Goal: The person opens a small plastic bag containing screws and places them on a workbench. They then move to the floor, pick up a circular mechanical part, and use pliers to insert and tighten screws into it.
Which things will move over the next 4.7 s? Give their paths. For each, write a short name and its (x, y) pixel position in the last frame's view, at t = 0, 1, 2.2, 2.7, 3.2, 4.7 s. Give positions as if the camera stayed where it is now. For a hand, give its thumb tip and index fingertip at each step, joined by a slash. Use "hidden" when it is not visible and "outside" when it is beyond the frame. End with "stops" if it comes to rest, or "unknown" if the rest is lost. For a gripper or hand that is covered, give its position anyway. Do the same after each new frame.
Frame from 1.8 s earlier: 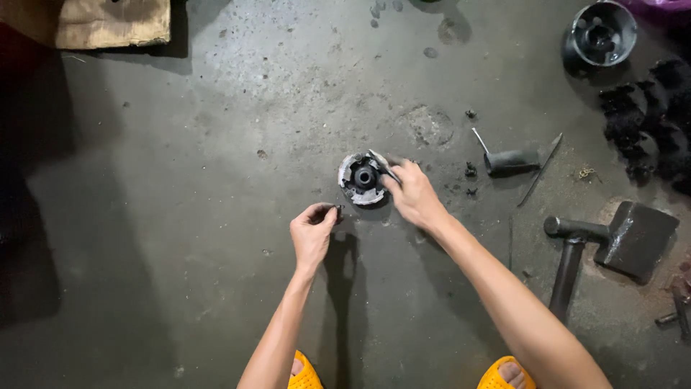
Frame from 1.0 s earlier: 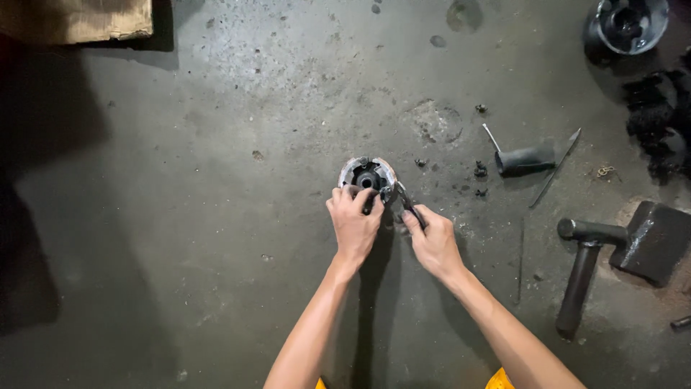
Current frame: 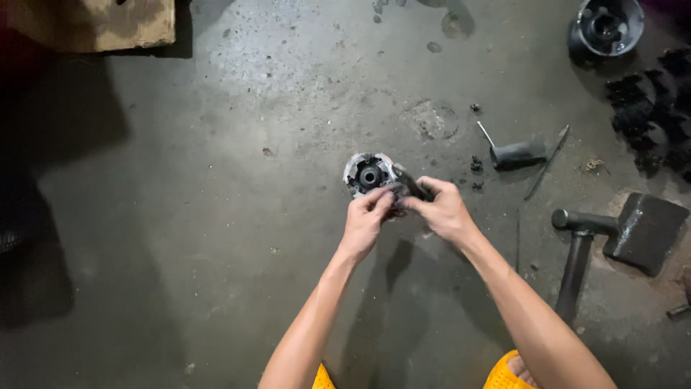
round metal clutch assembly: (370, 177) (372, 171) (372, 171) (372, 171) (343, 181) (346, 163)
metal pliers: (411, 185) (401, 228) (404, 233) (420, 210) (393, 205) (372, 191)
left hand: (393, 198)/(397, 187) (386, 225)/(385, 212) (396, 236)/(395, 220) (361, 217)/(356, 215) (335, 200)/(333, 196) (359, 189)/(354, 183)
right hand: (398, 202)/(413, 202) (406, 234)/(414, 249) (403, 244)/(420, 260) (417, 217)/(421, 227) (384, 216)/(379, 216) (374, 191)/(372, 190)

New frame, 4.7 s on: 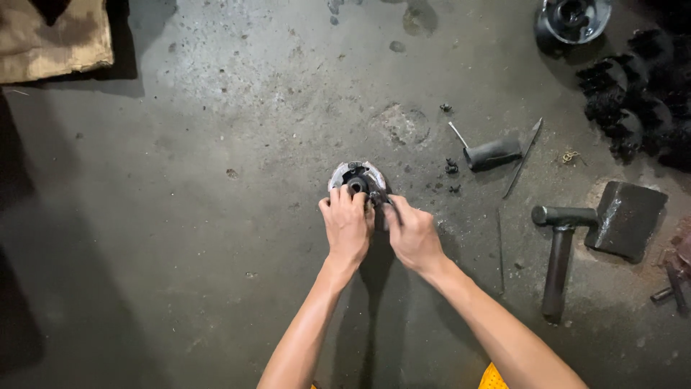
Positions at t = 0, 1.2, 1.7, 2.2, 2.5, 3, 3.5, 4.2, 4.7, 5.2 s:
round metal clutch assembly: (357, 187) (391, 192) (384, 179) (384, 179) (384, 179) (384, 179) (384, 179) (381, 190) (384, 197) (385, 190)
metal pliers: (384, 209) (431, 194) (418, 229) (413, 236) (414, 241) (407, 240) (398, 238) (393, 156) (415, 220) (432, 216)
left hand: (369, 206)/(364, 201) (401, 206)/(401, 193) (379, 213)/(375, 198) (393, 225)/(393, 212) (391, 226)/(392, 213) (388, 228)/(389, 213) (383, 229)/(386, 215) (363, 227)/(360, 224) (364, 187)/(360, 183) (381, 208)/(380, 203)
right hand: (387, 209)/(385, 207) (397, 204)/(404, 207) (415, 226)/(421, 240) (405, 228)/(420, 242) (404, 232)/(420, 247) (399, 239)/(416, 247) (399, 239)/(417, 248) (391, 164)/(405, 171) (409, 217)/(398, 221) (423, 218)/(415, 230)

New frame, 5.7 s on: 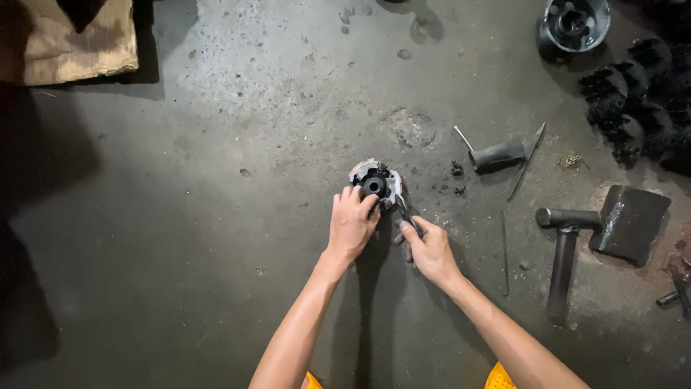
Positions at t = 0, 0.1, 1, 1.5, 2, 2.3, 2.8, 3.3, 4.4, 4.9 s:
round metal clutch assembly: (375, 186) (377, 186) (381, 200) (403, 219) (390, 213) (384, 214) (379, 205) (380, 205) (373, 202) (364, 203)
metal pliers: (408, 218) (406, 210) (422, 194) stops
thin metal hook rod: (504, 252) (504, 252) (503, 232) (429, 226) (416, 203) (471, 221) (420, 225) (406, 216) (392, 205) (388, 199)
left hand: (379, 205)/(376, 204) (380, 209)/(377, 207) (373, 229)/(368, 173) (386, 223)/(373, 191) (384, 221)/(369, 197) (380, 248)/(388, 188) (366, 223)/(359, 200) (380, 220)/(379, 218) (379, 218)/(381, 211) (366, 217)/(364, 214)
right hand: (406, 223)/(401, 239) (407, 221)/(400, 228) (489, 247)/(505, 243) (442, 223)/(442, 222) (435, 197)/(439, 199) (483, 226)/(489, 221) (439, 221)/(438, 215) (413, 212)/(411, 210) (390, 214)/(390, 214) (396, 211)/(398, 208)

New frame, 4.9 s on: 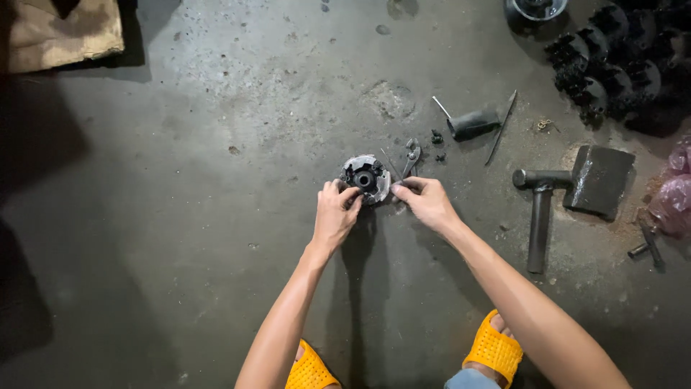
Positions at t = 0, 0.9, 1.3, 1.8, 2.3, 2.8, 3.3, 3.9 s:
round metal clutch assembly: (365, 179) (371, 183) (372, 187) (380, 204) (393, 205) (389, 200) (393, 198) (396, 197)
thin metal hook rod: (393, 170) (394, 186) (416, 176) (425, 202) (408, 204) (392, 205) stops
left hand: (363, 198)/(361, 195) (368, 202)/(369, 201) (384, 212)/(348, 169) (362, 224)/(345, 176) (386, 222)/(370, 190) (384, 210)/(366, 187) (380, 207)/(369, 192) (383, 207)/(371, 191)
right hand: (393, 193)/(395, 189) (387, 198)/(388, 193) (414, 184)/(411, 181) (434, 208)/(434, 207) (415, 199)/(420, 200) (408, 213)/(410, 210) (405, 221)/(396, 215) (402, 219)/(397, 208)

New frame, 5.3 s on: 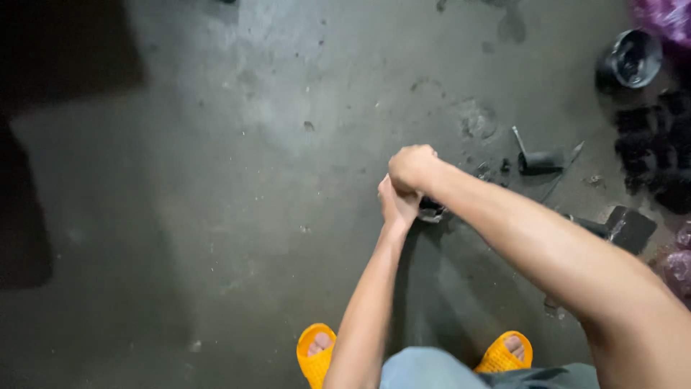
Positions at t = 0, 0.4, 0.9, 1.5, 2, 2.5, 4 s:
round metal clutch assembly: (431, 205) (416, 193) (428, 166) (431, 169) (429, 165) stops
thin metal hook rod: hidden (457, 169) (443, 172) (425, 176) (430, 165) (426, 164) (420, 169)
left hand: (419, 185)/(412, 181) (410, 221)/(421, 165) (430, 210)/(406, 177) (419, 176)/(406, 154) (417, 173)/(404, 157) (413, 172)/(401, 154) (411, 166)/(404, 154)
right hand: (412, 184)/(414, 181) (472, 172)/(475, 172) (447, 160)/(452, 163) (438, 186)/(435, 185) (445, 176)/(442, 173) (445, 165)/(442, 167) (431, 181)/(424, 178)

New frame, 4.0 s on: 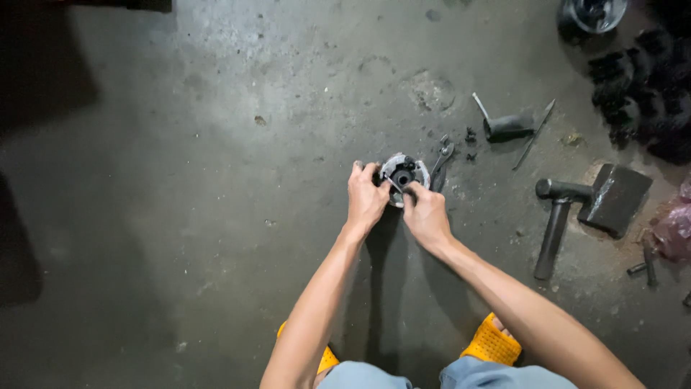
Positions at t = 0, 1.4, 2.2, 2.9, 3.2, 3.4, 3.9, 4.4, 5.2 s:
round metal clutch assembly: (404, 179) (403, 174) (416, 172) (412, 173) (410, 172) (408, 184) (401, 183) (400, 187) (394, 178)
metal pliers: (443, 160) (443, 160) (443, 160) (443, 160) (443, 160) (443, 160) (443, 160) (471, 159) (568, 200)
thin metal hook rod: (396, 186) (418, 171) (407, 180) (401, 178) (420, 180) (432, 181) (461, 184) hidden hidden
left hand: (389, 183)/(382, 171) (413, 211)/(381, 177) (403, 181)/(391, 162) (398, 179)/(386, 168) (396, 179)/(385, 170) (396, 178)/(387, 172) (385, 186)/(376, 180) (406, 217)/(387, 164) (406, 204)/(379, 159)
right hand: (408, 197)/(401, 195) (435, 175)/(436, 175) (423, 192)/(420, 191) (419, 190)/(407, 187) (416, 183)/(408, 185) (402, 173)/(399, 171) (478, 198)/(477, 187) (424, 167)/(439, 168) (453, 180)/(454, 172)

